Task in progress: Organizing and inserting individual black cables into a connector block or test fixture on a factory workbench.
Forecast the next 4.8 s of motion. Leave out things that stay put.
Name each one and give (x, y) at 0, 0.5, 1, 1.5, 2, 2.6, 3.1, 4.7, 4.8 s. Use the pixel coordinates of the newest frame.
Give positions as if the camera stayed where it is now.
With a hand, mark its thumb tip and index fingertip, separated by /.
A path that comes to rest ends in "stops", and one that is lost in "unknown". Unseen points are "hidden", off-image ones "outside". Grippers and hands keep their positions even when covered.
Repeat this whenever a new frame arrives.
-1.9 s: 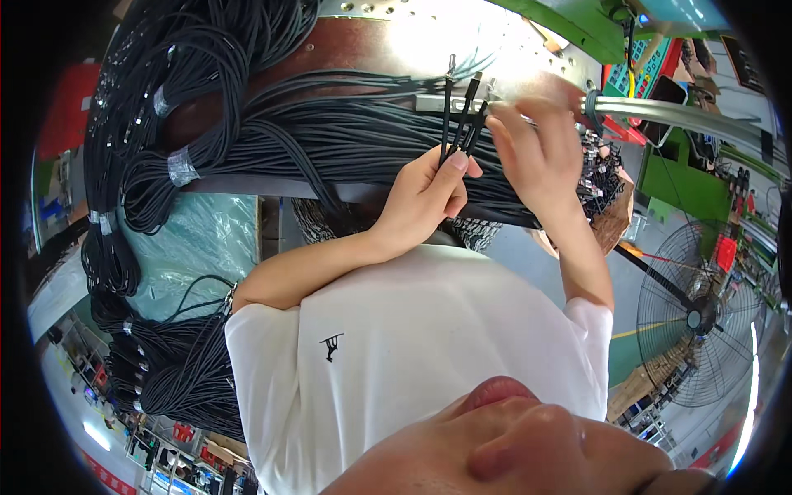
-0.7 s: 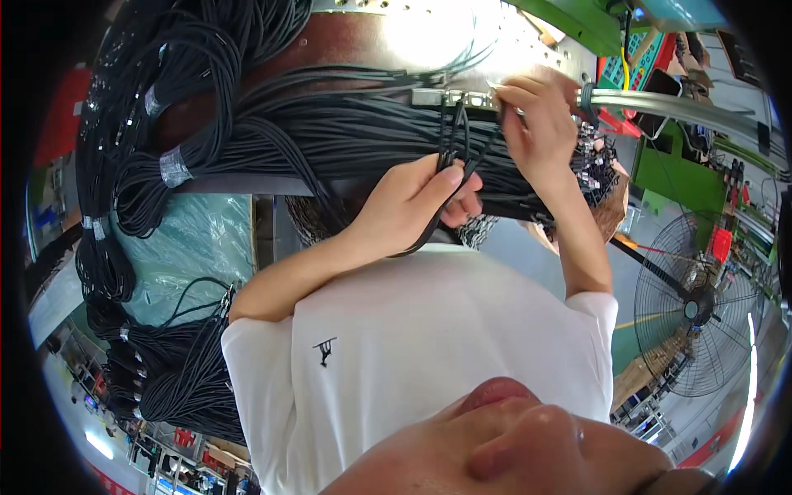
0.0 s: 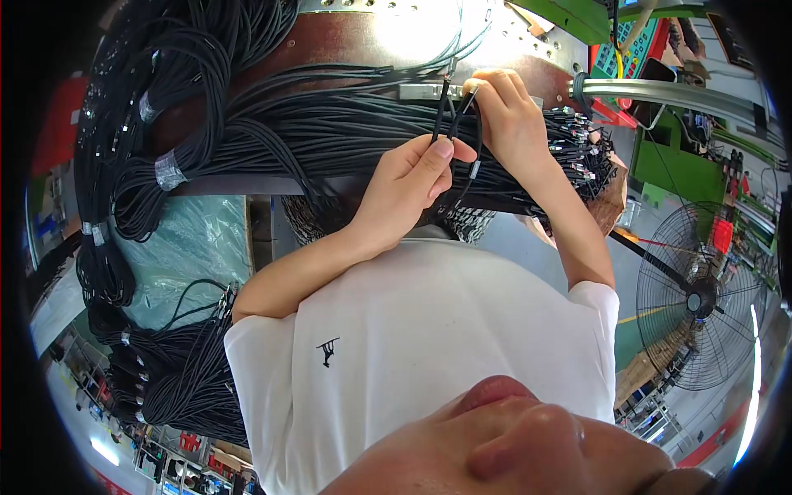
bunch of four black cables: (450, 134) (457, 127) (463, 141) (447, 149) (457, 149) (477, 153) (476, 153) (487, 154) (487, 154)
bunch of four black cables: (371, 75) (371, 75) (371, 75) (371, 75) (371, 75) (371, 75) (371, 75) (445, 53) (444, 52)
left hand: (447, 139)/(469, 159) (455, 118)/(475, 138) (465, 154)/(469, 185) (428, 151)/(433, 182) (445, 158)/(452, 189) (488, 139)/(486, 179) (489, 126)/(488, 169) outside outside
right hand: (477, 104)/(469, 89) (486, 117)/(487, 97) (502, 114)/(501, 103) (499, 123)/(499, 104) (504, 122)/(499, 105) (496, 105)/(504, 98) (502, 104)/(502, 97) outside outside

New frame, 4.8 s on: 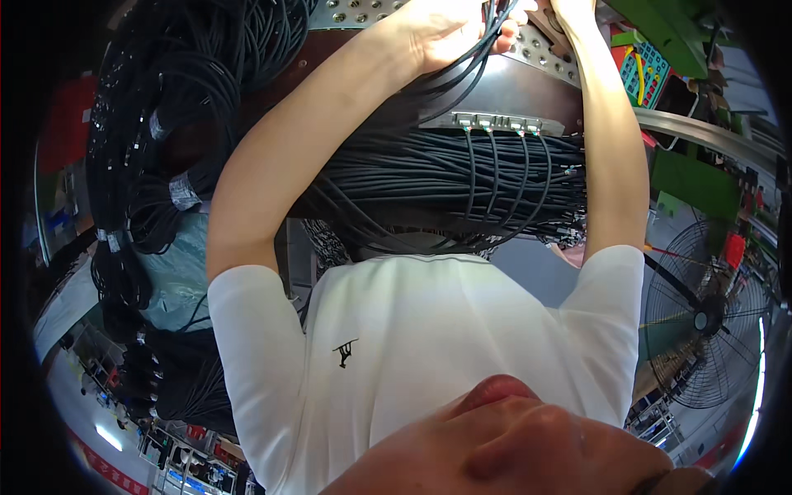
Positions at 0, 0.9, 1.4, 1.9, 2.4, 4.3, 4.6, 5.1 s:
metal fixture bar with black sprue: hidden (501, 2) (439, 57) stops
bunch of four black cables: (507, 188) (507, 188) (507, 188) (465, 73) (467, 79) (471, 78) (476, 74) (494, 73)
bunch of four black cables: (464, 68) (352, 166) hidden hidden hidden hidden hidden hidden
left hand: outside (363, 33)/(351, 77) (130, 79)/(152, 85) outside outside outside outside outside
right hand: outside (532, 17)/(527, 9) (502, 115)/(499, 86) outside outside outside (534, 1)/(534, 4) outside

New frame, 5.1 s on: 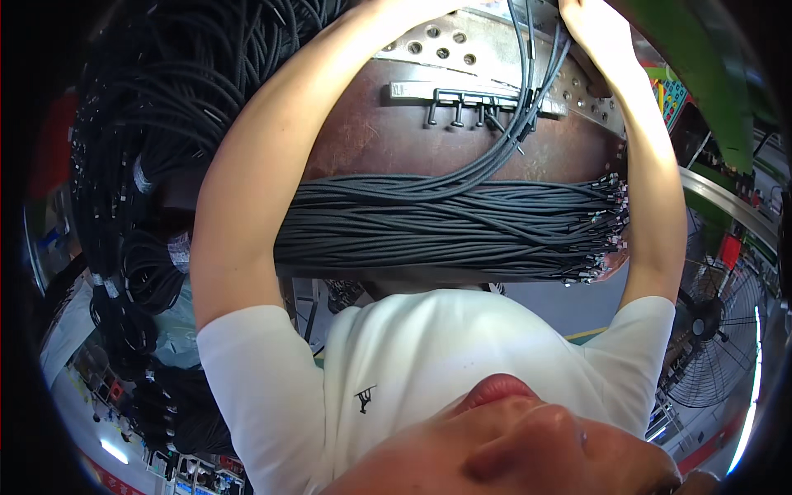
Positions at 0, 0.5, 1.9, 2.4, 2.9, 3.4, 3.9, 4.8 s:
metal fixture bar: hidden hidden (574, 173) (597, 134) (613, 135) (621, 125) (630, 124) (619, 113)
yellow-handled cutters: (660, 92) (660, 92) (660, 92) (660, 92) (662, 111) (565, 362) (642, 199) (646, 190)
bunch of four black cables: (526, 109) (525, 115) (574, 188) (601, 205) (597, 193) stops
left hand: outside outside (579, 218)/(571, 198) (607, 154)/(604, 113) (618, 163)/(617, 117) (634, 160)/(623, 114) (645, 160)/(631, 107) (665, 143)/(611, 91)
right hand: outside outside (557, 189)/(574, 189) (643, 107)/(660, 97) (674, 126)/(684, 118) (571, 374)/(539, 320) (629, 195)/(645, 155) (642, 192)/(657, 150)

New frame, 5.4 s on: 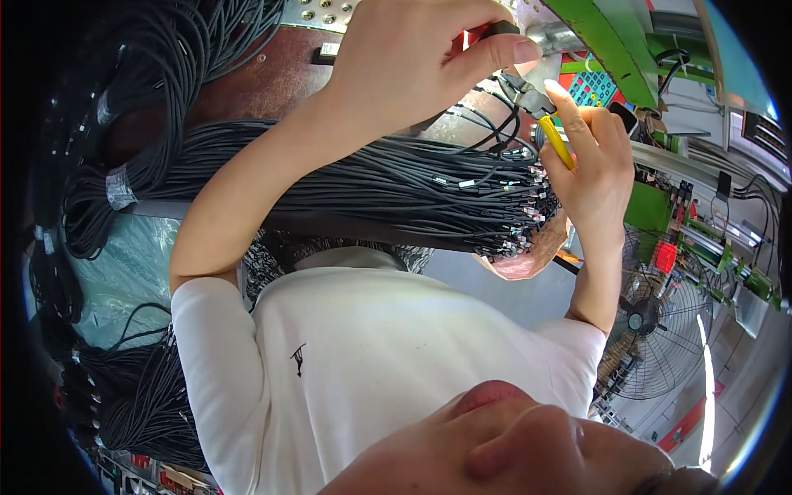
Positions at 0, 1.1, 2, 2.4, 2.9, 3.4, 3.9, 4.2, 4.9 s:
metal fixture bar: (497, 35) (511, 40) (441, 115) (444, 123) hidden hidden hidden hidden hidden
yellow-handled cutters: (548, 124) (564, 121) (579, 88) stops
bunch of four black cables: (497, 129) (505, 133) (469, 179) (452, 192) (436, 69) (432, 85) (436, 87) (437, 86) (443, 90)
left hand: (531, 50)/(496, 35) (545, 63)/(505, 38) (379, 96)/(391, 87) (395, 115)/(405, 94) (483, 4)/(494, 17) outside outside outside outside
right hand: (552, 142)/(549, 90) (569, 136)/(568, 96) (602, 96)/(609, 100) (467, 138)/(466, 115) outside (488, 5)/(487, 1) (486, 9)/(493, 1) (484, 11)/(495, 4) (496, 12)/outside

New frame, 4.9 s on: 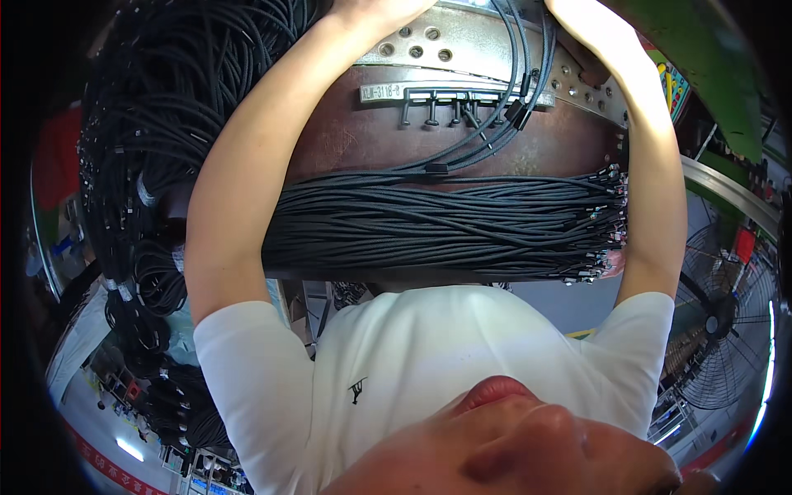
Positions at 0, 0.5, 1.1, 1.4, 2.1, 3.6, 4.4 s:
left hand: outside outside outside outside outside (332, 237)/(328, 221) (165, 153)/(172, 139)
right hand: outside outside outside (558, 10)/outside (557, 8)/outside (546, 246)/(549, 231) (414, 219)/(394, 203)

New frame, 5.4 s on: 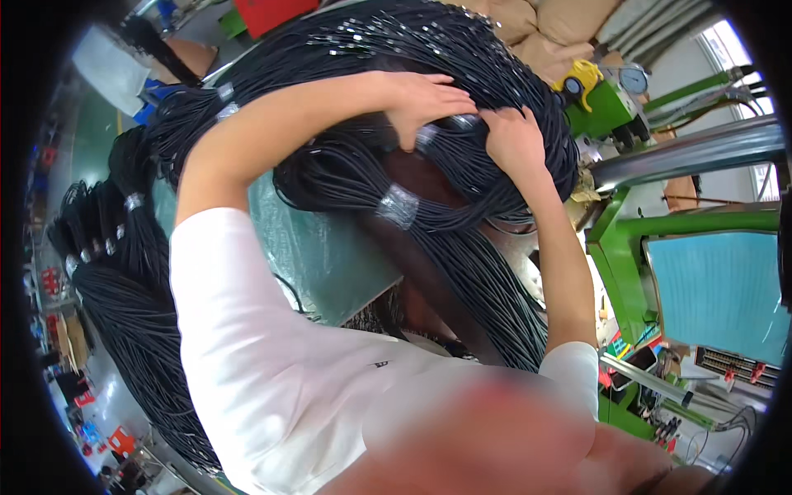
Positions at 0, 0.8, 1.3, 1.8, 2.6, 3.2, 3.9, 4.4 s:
metal fixture bar with black sprue: (556, 276) (556, 276) (556, 276) (556, 276) (556, 276) (556, 276) (574, 315) (565, 310)
taped bundle of black cables: (464, 266) (464, 266) (464, 266) (464, 266) (512, 262) (509, 293) stops
taped bundle of black cables: (489, 105) (379, 80) hidden (312, 51) (409, 79) stops
right hand: (496, 127)/(485, 116) (313, 217)/(280, 193) outside (486, 197)/(476, 171) (533, 359)/(575, 337) (578, 307)/(584, 288) (582, 308)/(581, 300) (566, 320)/(575, 312)

